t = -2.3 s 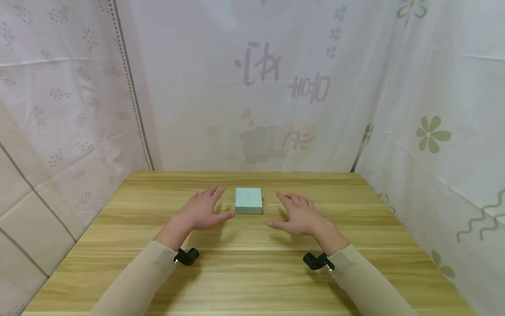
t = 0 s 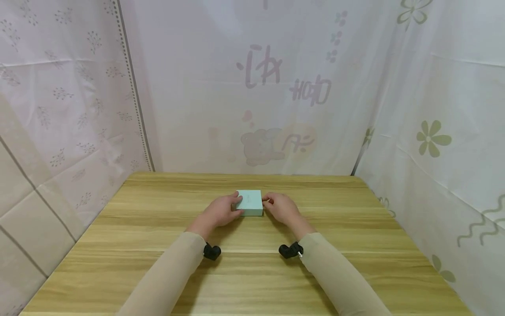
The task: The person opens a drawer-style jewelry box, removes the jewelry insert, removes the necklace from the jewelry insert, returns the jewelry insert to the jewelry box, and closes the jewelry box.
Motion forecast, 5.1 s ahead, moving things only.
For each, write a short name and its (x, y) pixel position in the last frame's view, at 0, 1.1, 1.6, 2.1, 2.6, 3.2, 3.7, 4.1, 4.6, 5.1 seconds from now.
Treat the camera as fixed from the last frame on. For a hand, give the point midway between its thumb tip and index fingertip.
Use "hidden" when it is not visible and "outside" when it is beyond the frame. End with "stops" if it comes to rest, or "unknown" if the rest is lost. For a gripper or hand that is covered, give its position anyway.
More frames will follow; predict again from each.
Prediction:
right hand: (271, 203) (272, 204) (273, 204) (273, 203) (273, 203) (275, 203) (278, 203) (281, 203) (284, 203) (287, 203)

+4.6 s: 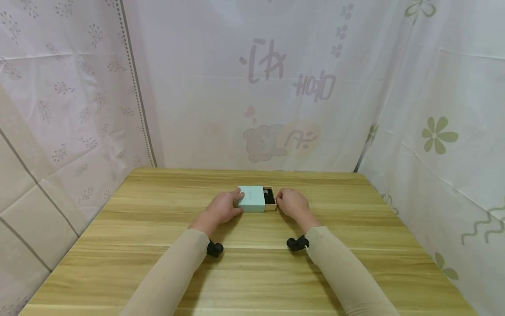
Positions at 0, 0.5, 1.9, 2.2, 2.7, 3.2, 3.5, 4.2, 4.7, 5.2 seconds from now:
right hand: (287, 199) (289, 200) (294, 200) (296, 200) (299, 200) (299, 200) (299, 195) (290, 192) stops

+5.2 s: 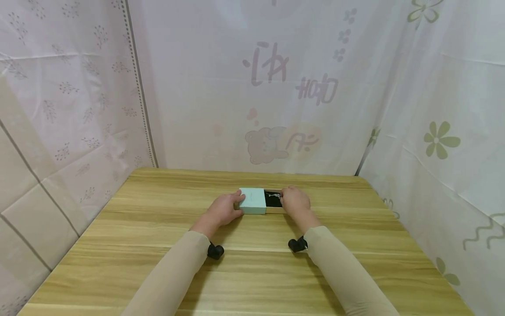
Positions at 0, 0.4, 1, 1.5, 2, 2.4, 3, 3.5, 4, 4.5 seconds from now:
black jewelry insert: (274, 200) (273, 200) (275, 198) (276, 197) (276, 198) (277, 198) (277, 192) (276, 185) (274, 177) (271, 173)
silver necklace: (275, 195) (276, 195) (276, 192) (278, 189) (278, 191) (278, 192) (279, 185) (278, 178) (276, 171) (273, 166)
right hand: (291, 199) (292, 199) (294, 196) (294, 191) (293, 188) (294, 192) (295, 187) (294, 181) (293, 173) (290, 169)

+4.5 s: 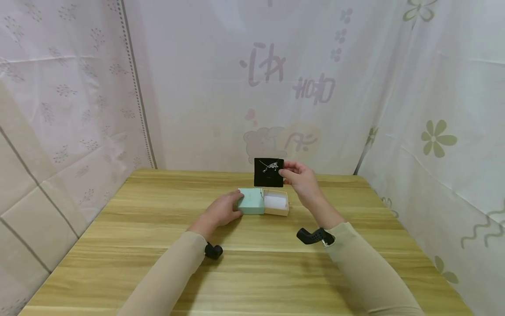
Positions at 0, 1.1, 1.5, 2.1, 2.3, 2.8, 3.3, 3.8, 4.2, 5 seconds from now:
black jewelry insert: (269, 173) (259, 172) (258, 171) (258, 172) (257, 172) (259, 172) (258, 176) stops
silver necklace: (271, 166) (263, 164) (262, 163) (261, 164) (261, 164) (262, 165) (262, 168) stops
left hand: (252, 204) (251, 204) (251, 204) (250, 198) (250, 192) (245, 175) (241, 157) (256, 161) (263, 170) (264, 176)
right hand: (288, 169) (280, 168) (280, 167) (279, 169) (279, 169) (280, 169) (279, 171) stops

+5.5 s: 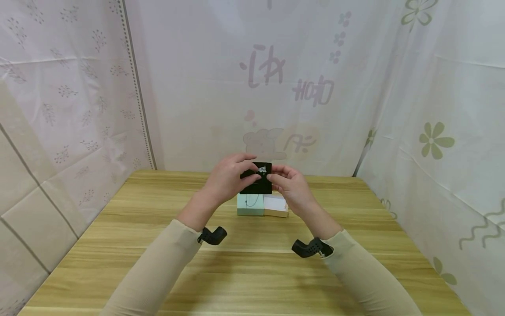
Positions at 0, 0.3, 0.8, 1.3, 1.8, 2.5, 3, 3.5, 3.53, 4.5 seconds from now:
left hand: (266, 176) (266, 174) (269, 172) (270, 173) (272, 174) (272, 175) (271, 175) (269, 172) (269, 172) (267, 162)

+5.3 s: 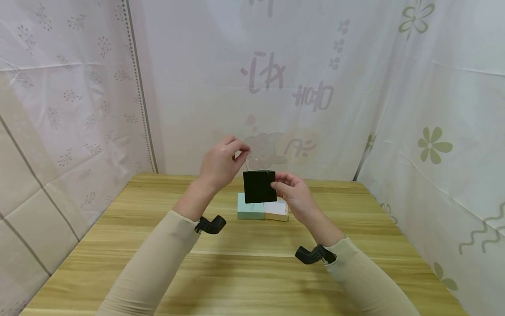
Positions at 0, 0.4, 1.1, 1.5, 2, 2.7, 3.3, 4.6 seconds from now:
black jewelry insert: (260, 187) (260, 188) (262, 190) (263, 191) stops
silver necklace: (252, 158) (247, 155) (241, 153) (235, 151) (226, 148) (223, 146) (209, 149) (200, 155)
left hand: (257, 153) (252, 149) (242, 145) (236, 143) (228, 139) (222, 137) (218, 136) (208, 148)

